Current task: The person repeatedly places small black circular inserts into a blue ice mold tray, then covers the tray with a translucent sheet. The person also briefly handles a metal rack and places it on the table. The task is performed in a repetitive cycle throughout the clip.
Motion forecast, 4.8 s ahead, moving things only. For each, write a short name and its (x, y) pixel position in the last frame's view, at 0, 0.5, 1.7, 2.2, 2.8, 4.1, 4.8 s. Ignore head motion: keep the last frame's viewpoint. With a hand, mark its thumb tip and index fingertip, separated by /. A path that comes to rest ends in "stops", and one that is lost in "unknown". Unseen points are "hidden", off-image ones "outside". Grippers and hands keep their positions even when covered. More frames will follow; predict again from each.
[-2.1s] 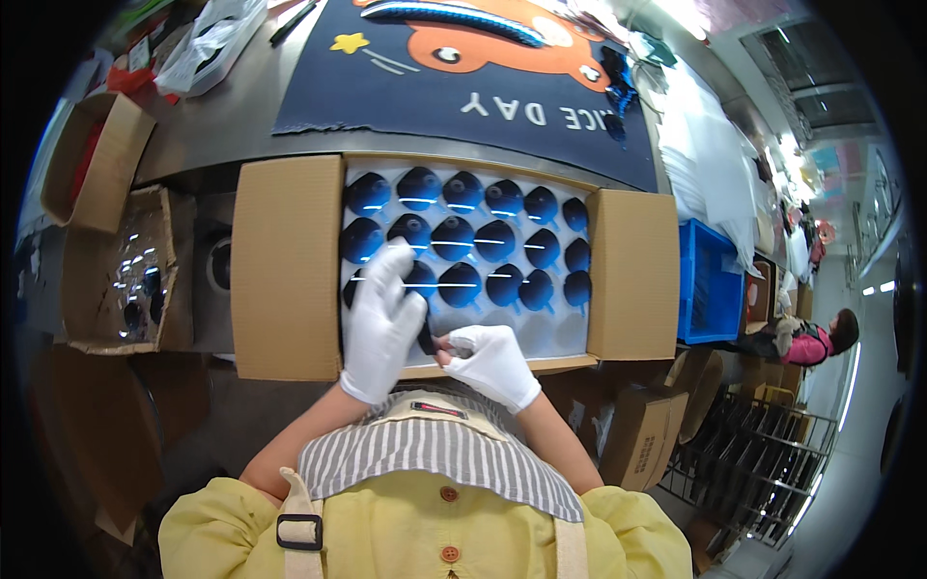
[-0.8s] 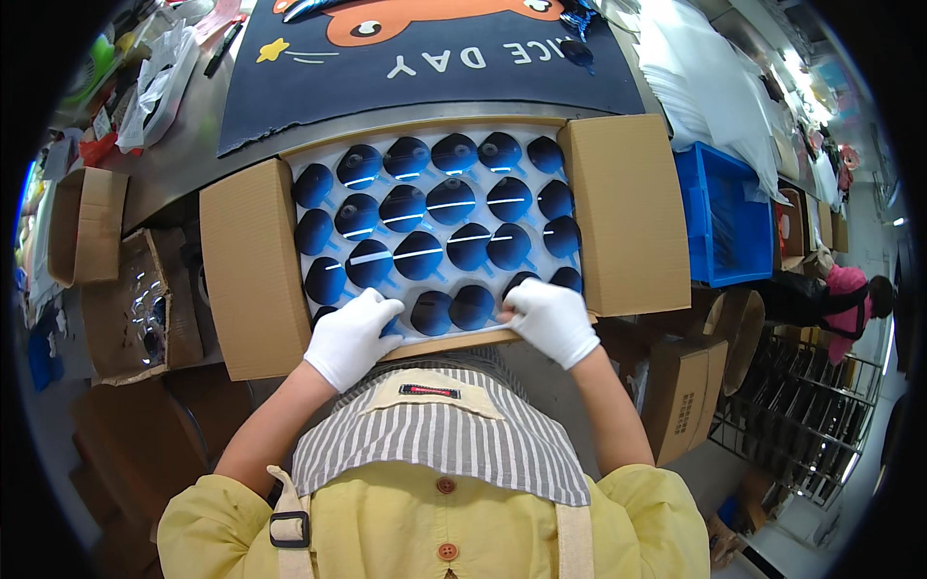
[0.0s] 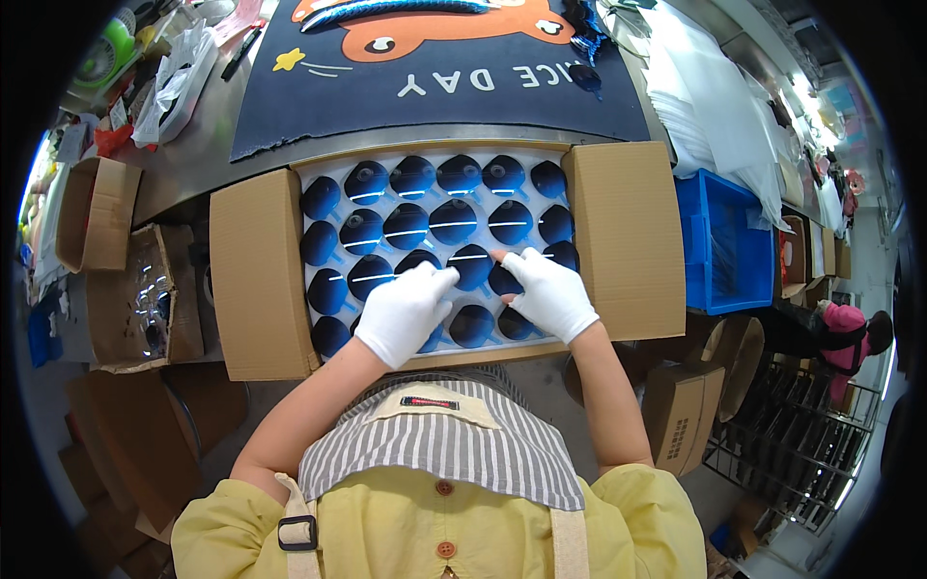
translucent foam sheet: hidden hidden (722, 105) (728, 100) (603, 193) (434, 257) (440, 260)
left hand: (444, 304)/(453, 277) (433, 292)/(437, 263) (407, 306)/(409, 284) (408, 314)/(409, 291) (462, 206)/(441, 168) (415, 309)/(400, 258) (340, 44)/(307, 20)
right hand: (505, 296)/(494, 252) (521, 290)/(516, 248) (687, 130)/(684, 132) (713, 93)/(710, 93) (463, 254)/(447, 240) (546, 172)/(560, 169) (487, 12)/(489, 3)

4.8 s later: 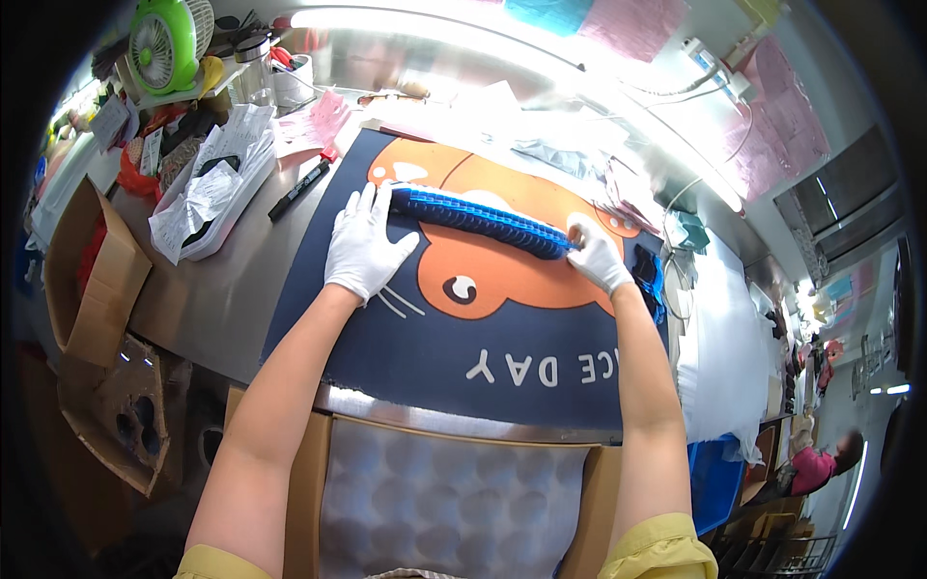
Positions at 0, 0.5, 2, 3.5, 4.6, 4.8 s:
stack of blue-black lenses: (481, 219) (436, 265) (366, 544) (381, 548) (355, 562) (361, 578)
left hand: (412, 240)/(386, 186) (405, 273)/(396, 226) (373, 538)/(372, 510) (392, 547)/(380, 500) (369, 563)/(369, 540) (362, 575)/(361, 563)
right hand: (564, 246)/(569, 233) (453, 225)/(461, 228) (504, 459)/(513, 457) (559, 513)/(568, 509) (546, 544)/(554, 544) (527, 565)/(537, 565)

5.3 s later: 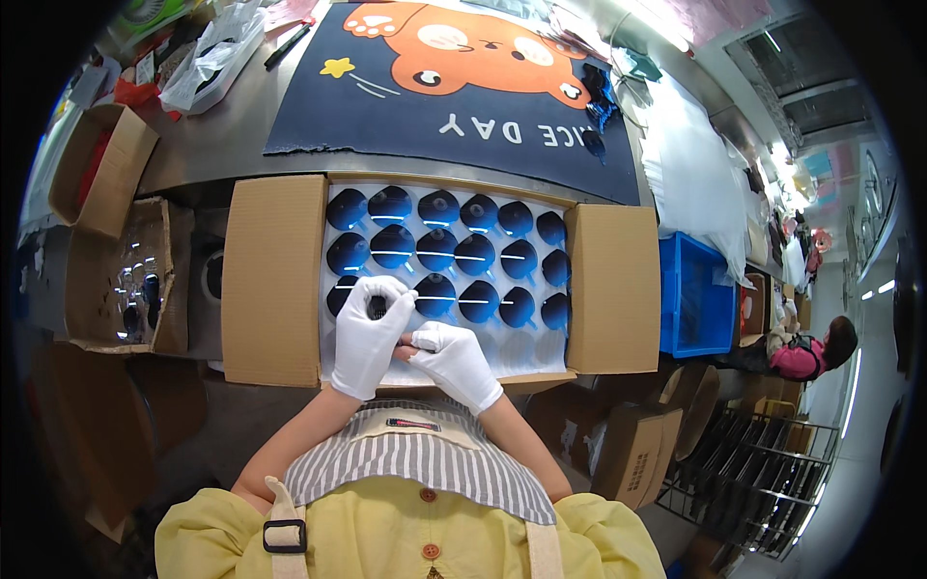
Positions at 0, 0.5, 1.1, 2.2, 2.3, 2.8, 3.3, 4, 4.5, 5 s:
stack of blue-black lenses: (380, 308) (385, 338) hidden hidden hidden hidden hidden hidden hidden hidden
translucent foam sheet: (695, 166) (695, 166) (695, 166) (695, 166) (695, 166) (695, 166) (695, 166) (656, 245) (455, 278) (454, 283)
left hand: (406, 300)/(399, 301) (320, 267)/(312, 235) (378, 354)/(382, 340) (343, 319)/(347, 278) (351, 319)/(357, 279) (366, 344)/(361, 320) (379, 363)/(391, 350) (474, 328)/(461, 275) (333, 277)/(305, 240) (433, 313)/(436, 267)
right hand: (399, 356)/(399, 341) (393, 368)/(398, 360) (549, 365)/(553, 368) (432, 343)/(436, 326) (407, 328)/(419, 318) (441, 315)/(456, 312) (659, 217)/(677, 210) (568, 281)/(565, 271) (549, 275)/(559, 253) (510, 340)/(520, 328)

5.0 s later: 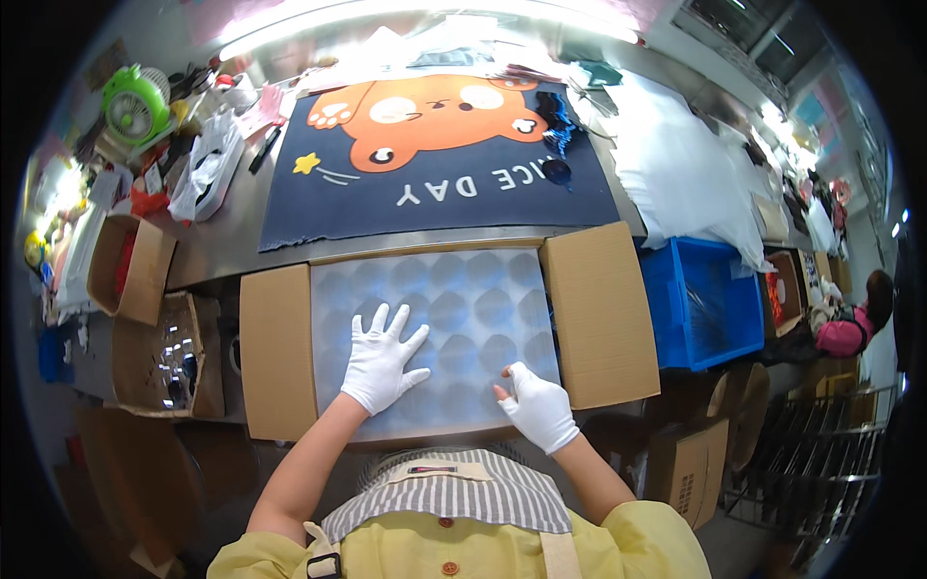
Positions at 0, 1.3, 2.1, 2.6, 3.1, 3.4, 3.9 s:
metal lens rack: hidden outside outside (578, 478) (624, 449) (728, 346) (388, 137)
left hand: (423, 369)/(421, 328) (441, 390)/(462, 358) (435, 462)/(455, 438) (432, 385)/(438, 341) (424, 393)/(428, 348) (442, 395)/(444, 352) (315, 288)/(312, 249)
right hand: (500, 386)/(509, 373) outside outside (565, 483)/(579, 486) (631, 473)/(639, 473) (739, 411)/(750, 404) (390, 135)/(406, 128)

